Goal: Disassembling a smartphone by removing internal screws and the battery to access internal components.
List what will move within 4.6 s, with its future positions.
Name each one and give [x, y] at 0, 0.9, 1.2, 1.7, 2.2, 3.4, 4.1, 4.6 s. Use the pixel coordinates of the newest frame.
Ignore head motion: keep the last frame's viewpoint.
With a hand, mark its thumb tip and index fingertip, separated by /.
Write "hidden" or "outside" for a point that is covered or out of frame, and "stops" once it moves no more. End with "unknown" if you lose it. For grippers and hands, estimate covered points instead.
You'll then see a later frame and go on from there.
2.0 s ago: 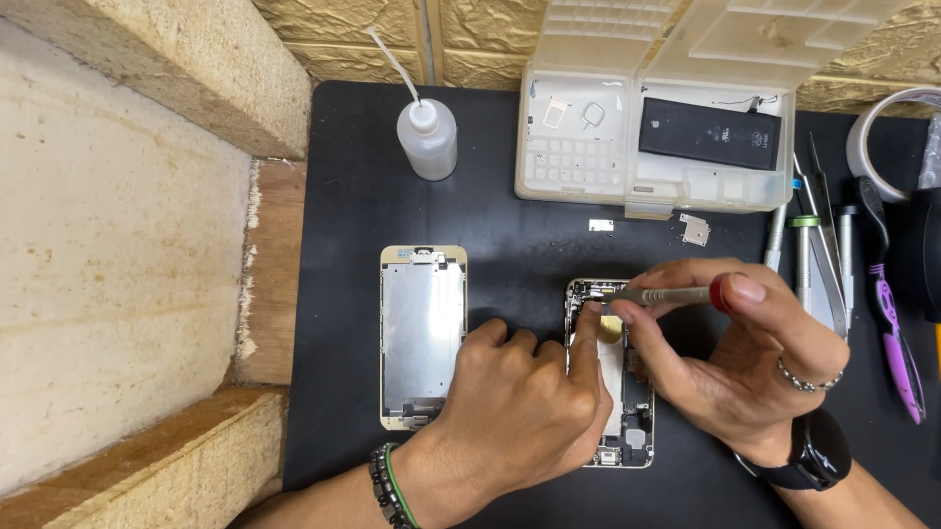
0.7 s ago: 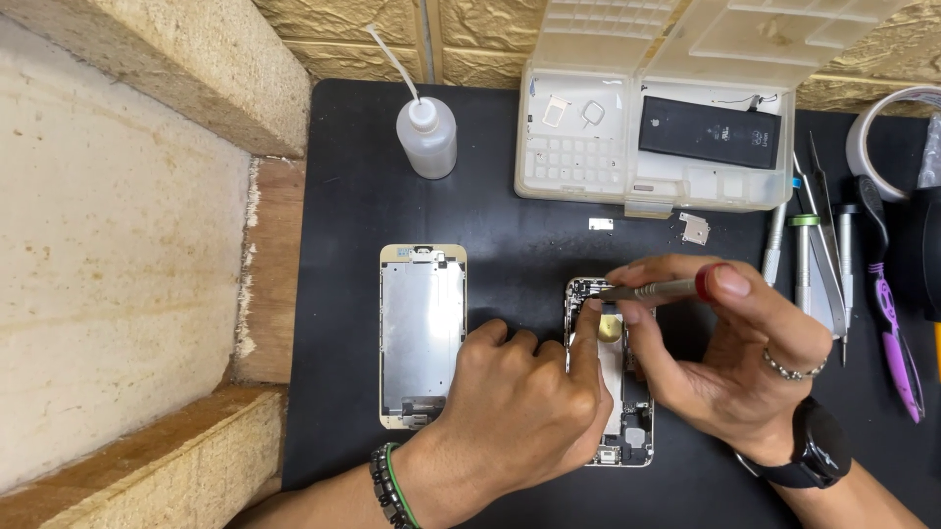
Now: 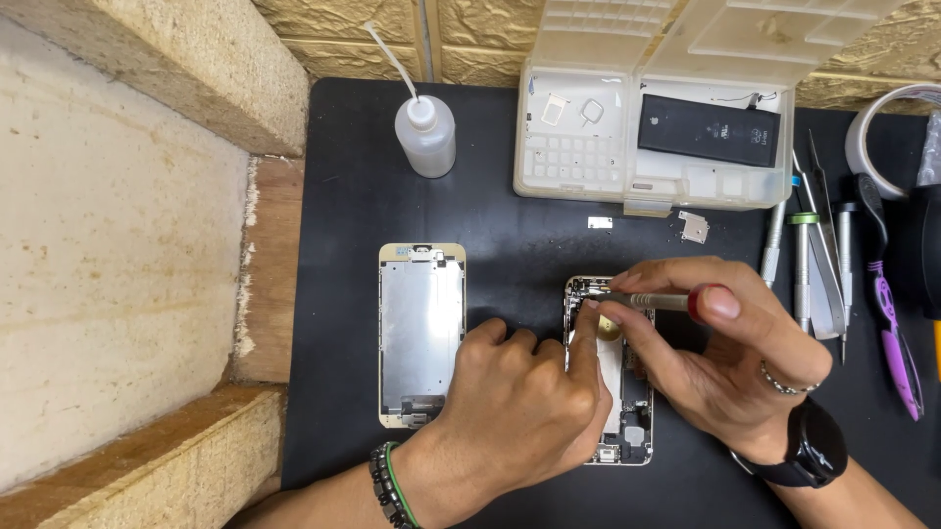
right hand: [609, 308]/[709, 284] [606, 298]/[726, 279] [623, 296]/[725, 269] [632, 303]/[725, 273] [629, 304]/[702, 283] [594, 314]/[702, 294] [603, 301]/[711, 269] [606, 306]/[700, 273]

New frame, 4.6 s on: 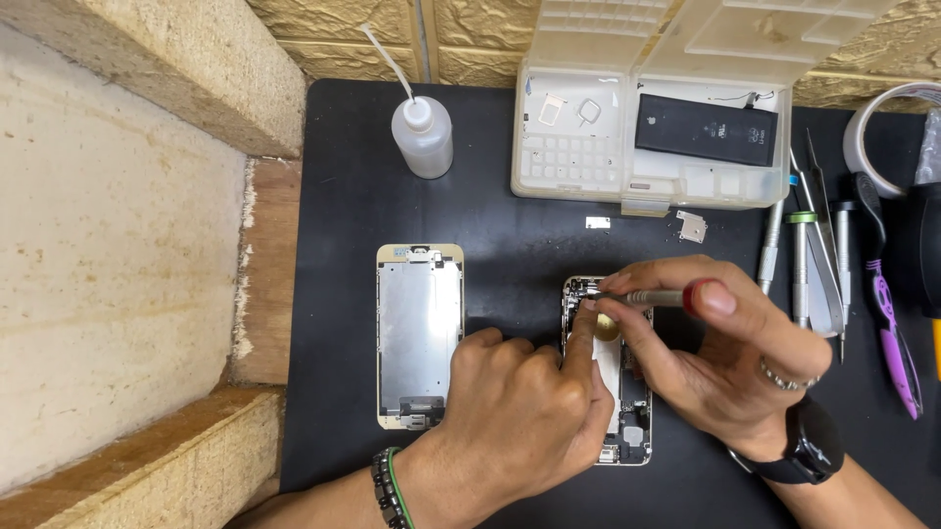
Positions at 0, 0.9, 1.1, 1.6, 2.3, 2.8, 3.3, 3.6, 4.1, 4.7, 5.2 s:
silver screwdriver with red cap: [656, 298] [694, 287] [708, 283] [774, 249] [923, 294] [831, 363] [841, 335] [845, 321] [849, 323] [862, 334] [878, 334]
left hand: [589, 362]/[588, 302] [594, 364]/[592, 300] [595, 360]/[597, 299] [595, 357]/[590, 300] [426, 208]/[430, 200] [419, 178]/[420, 198] [391, 185]/[388, 279] [387, 203]/[383, 284] [239, 234]/[216, 253] [561, 254]/[469, 202] [764, 153]/[792, 87]
right hand: [604, 306]/[697, 272] [634, 284]/[773, 287] [642, 278]/[787, 283] [704, 245]/[880, 224] [865, 286]/outside [787, 344]/[900, 371] [785, 326]/[938, 334] [789, 317]/outside [796, 319]/outside [799, 328]/outside [812, 337]/outside

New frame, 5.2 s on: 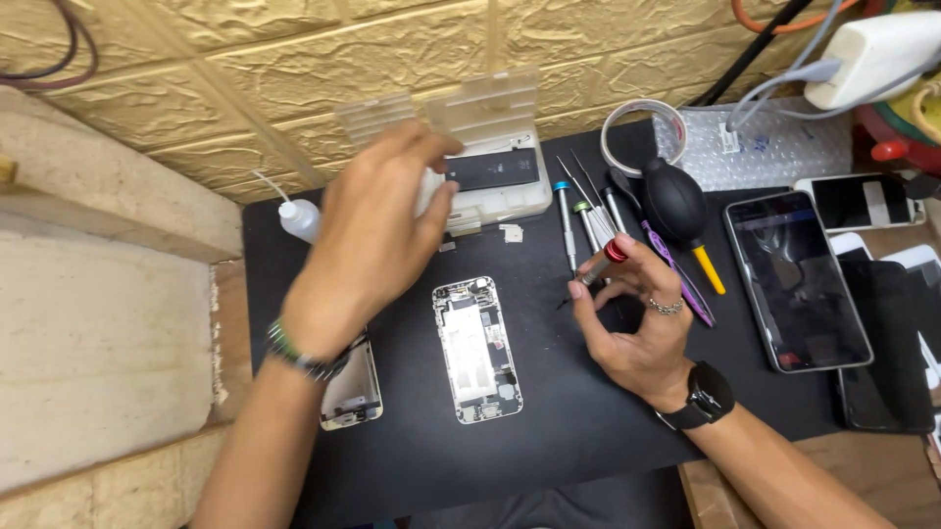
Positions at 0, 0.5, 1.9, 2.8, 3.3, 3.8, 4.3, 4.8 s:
black phone battery: [491, 169] [491, 169] [502, 171] [276, 173] [302, 229] [261, 228] [263, 225] [297, 219]
left hand: [453, 186]/[459, 149] [475, 189]/[452, 181] [498, 186]/[481, 159] [294, 187]/[242, 206] [291, 228]/[332, 228] [245, 221]/[289, 207] [254, 222]/[290, 204] [273, 225]/[317, 190]

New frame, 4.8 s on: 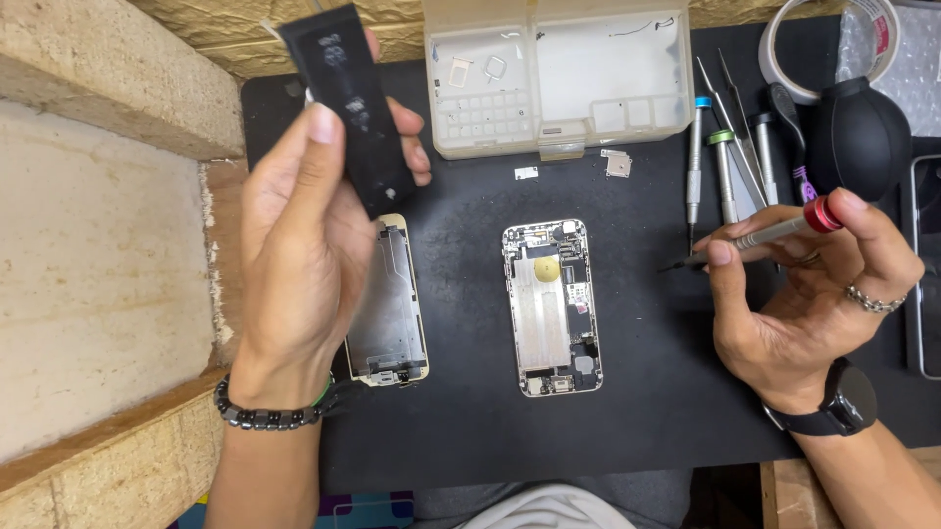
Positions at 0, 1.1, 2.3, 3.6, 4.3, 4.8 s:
silver screwdriver with red cap: [762, 237] [755, 248] [756, 247] [629, 217] [615, 235] [754, 168]
black phone battery: [354, 112] [318, 147] [534, 301] [564, 245] [552, 280] [518, 274]
left hand: [321, 119]/[380, 63] [338, 130]/[327, 132] [536, 291]/[540, 258] [585, 317]/[556, 341] [549, 267]/[543, 241] [516, 260]/[514, 242]
right hand: [717, 235]/[829, 204] [713, 248]/[817, 223] [721, 238]/[833, 216] [591, 252]/[600, 261] [573, 294]/[577, 289] [720, 181]/[696, 186]

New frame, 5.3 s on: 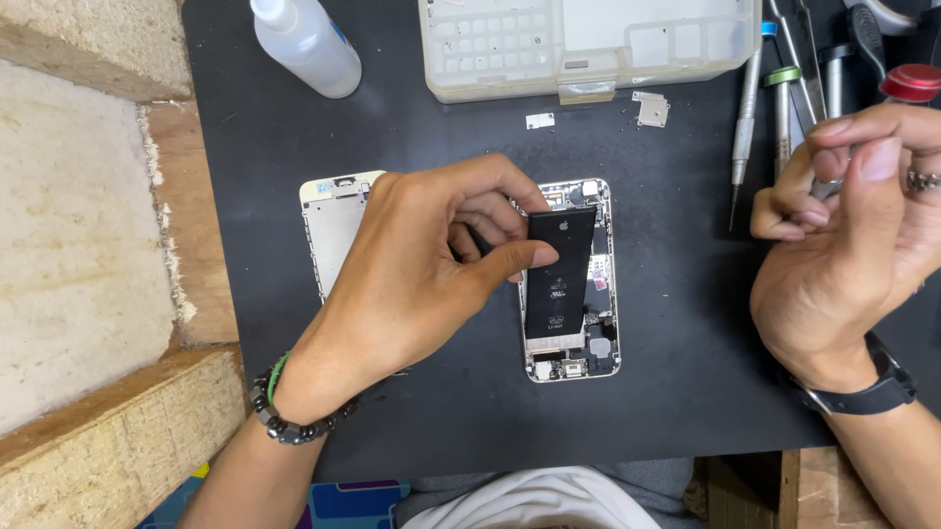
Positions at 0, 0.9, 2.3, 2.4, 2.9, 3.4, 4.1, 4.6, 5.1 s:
silver screwdriver with red cap: [853, 159] [832, 162] [824, 167] [824, 167] [690, 196] [708, 215] [796, 171] stops
left hand: [560, 249]/[546, 226] [554, 254]/[540, 234] [529, 265]/[531, 218] [529, 267]/[534, 230] [523, 270]/[505, 209] [494, 293]/[521, 313] [548, 346]/[550, 349] [579, 337]/[534, 369] [600, 322]/[536, 379]
right hand: [877, 138]/[838, 151] [858, 140]/[815, 155] [759, 153]/[783, 161] [761, 154]/[781, 161] [606, 264]/[640, 224] [620, 271]/[654, 237] [681, 192]/[724, 188] stops

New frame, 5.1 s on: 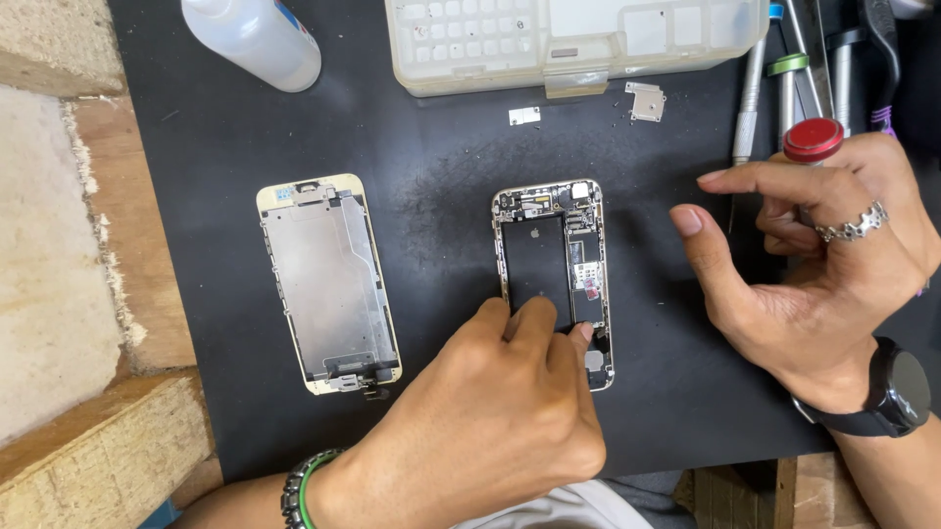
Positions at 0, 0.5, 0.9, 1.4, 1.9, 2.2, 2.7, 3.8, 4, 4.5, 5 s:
left hand: [596, 334]/[527, 398] [545, 378]/[587, 338] [549, 394]/[583, 334] [582, 349]/[566, 366] [543, 398]/[587, 333] [530, 400]/[579, 330] [541, 405]/[598, 331] [547, 405]/[596, 336] [544, 402]/[593, 328] [561, 385]/[600, 336] [543, 384]/[582, 321]

